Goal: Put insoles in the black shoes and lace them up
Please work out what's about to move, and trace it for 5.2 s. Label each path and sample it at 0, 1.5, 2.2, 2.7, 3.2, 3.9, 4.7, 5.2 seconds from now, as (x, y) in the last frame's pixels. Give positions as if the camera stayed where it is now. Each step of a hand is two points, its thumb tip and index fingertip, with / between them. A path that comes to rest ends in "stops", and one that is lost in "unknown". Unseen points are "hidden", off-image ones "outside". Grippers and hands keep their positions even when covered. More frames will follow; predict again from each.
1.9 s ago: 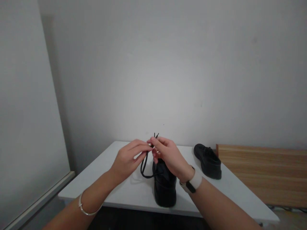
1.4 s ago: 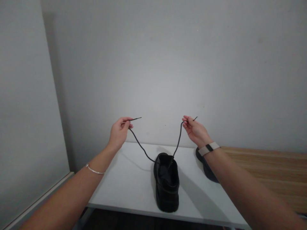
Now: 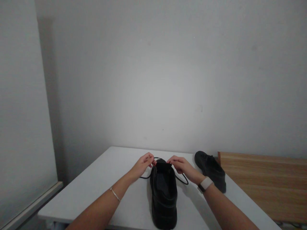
black shoelace: (162, 159) (170, 168) (170, 167) (169, 167) (170, 167) (177, 182) (176, 180) (158, 167)
left hand: (154, 156)/(153, 160) (152, 168)/(152, 167) (152, 169)/(154, 169) (154, 169)/(155, 168) stops
right hand: (171, 161)/(168, 164) (172, 171)/(172, 172) (172, 170)/(172, 172) (171, 170)/(172, 172) (172, 169)/(170, 170) (167, 163)/(169, 170) (160, 166)/(157, 168) (159, 163)/(158, 164)

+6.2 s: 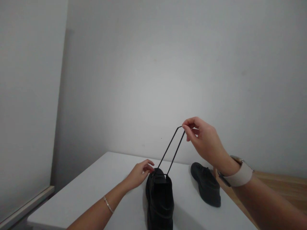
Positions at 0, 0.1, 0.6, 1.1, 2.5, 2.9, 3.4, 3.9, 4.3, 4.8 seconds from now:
black shoelace: (172, 158) (173, 156) (167, 158) (170, 154) (167, 175) (168, 175) (167, 176) stops
left hand: (152, 170)/(155, 167) (154, 168)/(156, 170) (167, 186)/(167, 176) (168, 178)/(165, 160) (122, 148)/(124, 148) (145, 159)/(146, 160) (152, 179)/(151, 180) stops
right hand: (184, 126)/(184, 127) (185, 122)/(185, 123) (168, 128)/(168, 128) (174, 119)/(174, 120) (212, 159)/(216, 165) (179, 166)/(177, 166) (171, 179)/(172, 180) (169, 179)/(170, 182) stops

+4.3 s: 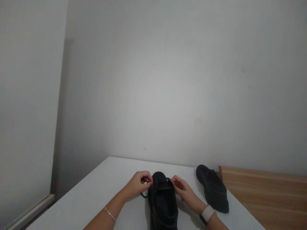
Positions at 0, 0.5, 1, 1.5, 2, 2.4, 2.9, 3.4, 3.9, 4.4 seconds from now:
left hand: (151, 184)/(152, 185) (152, 184)/(153, 184) (154, 183)/(154, 183) (152, 184)/(155, 189) (150, 185)/(153, 186) (150, 183)/(153, 186) (150, 184)/(153, 186) (151, 183)/(156, 180) (157, 182)/(157, 181) (159, 179)/(160, 180)
right hand: (171, 185)/(173, 187) (171, 183)/(172, 186) (171, 183)/(171, 185) (171, 183)/(170, 187) (171, 184)/(170, 185) (170, 182)/(170, 186) (170, 182)/(170, 186) (171, 182)/(167, 177) (170, 180)/(166, 182) (167, 175)/(164, 176)

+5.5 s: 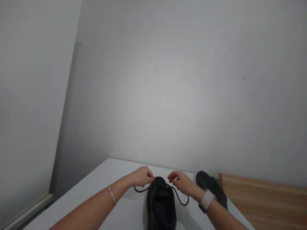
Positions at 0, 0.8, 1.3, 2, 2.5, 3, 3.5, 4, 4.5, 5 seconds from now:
black shoelace: (168, 186) (167, 185) (162, 186) (169, 182) (167, 181) (164, 177) (163, 179) (162, 185) stops
left hand: (154, 180)/(154, 185) (161, 186)/(156, 189) (155, 180)/(151, 183) (169, 182)/(170, 188) (167, 178)/(163, 188) (166, 170)/(168, 178) (147, 153)/(149, 148) (136, 159)/(136, 158) (153, 182)/(152, 185) (155, 187)/(154, 190)
right hand: (173, 180)/(168, 179) (169, 187)/(174, 192) (179, 191)/(183, 191) (169, 174)/(171, 187) (168, 173)/(168, 184) (167, 177)/(164, 173) (185, 160)/(182, 157) (199, 168)/(197, 166) (175, 191)/(175, 195) (173, 191)/(173, 195)

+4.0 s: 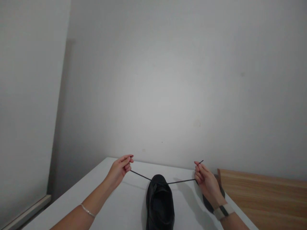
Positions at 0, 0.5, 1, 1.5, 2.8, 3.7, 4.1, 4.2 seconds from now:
left hand: (133, 158)/(134, 157) (151, 181)/(150, 184) (154, 185)/(152, 188) (154, 186)/(152, 189) (156, 192)/(160, 192) (156, 176)/(153, 178) (156, 183)/(155, 188) (156, 183)/(155, 188)
right hand: (197, 165)/(195, 163) (173, 189)/(173, 193) (171, 189)/(171, 192) (172, 188)/(169, 193) (172, 187)/(167, 190) (173, 175)/(175, 182) (168, 185)/(173, 194) (168, 185)/(173, 194)

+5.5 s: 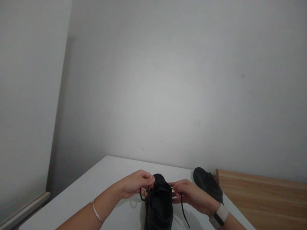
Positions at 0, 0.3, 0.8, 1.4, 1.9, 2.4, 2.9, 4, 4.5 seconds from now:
black shoelace: (162, 185) (163, 184) (161, 178) (165, 173) (163, 178) (160, 184) (161, 186) (162, 187) (163, 179)
left hand: (157, 180)/(154, 188) (163, 178)/(160, 187) (162, 173)/(163, 175) (164, 184)/(168, 180) (151, 161)/(152, 162) (145, 170)/(145, 172) (152, 188)/(154, 191) (153, 191)/(159, 194) (163, 171)/(165, 172)

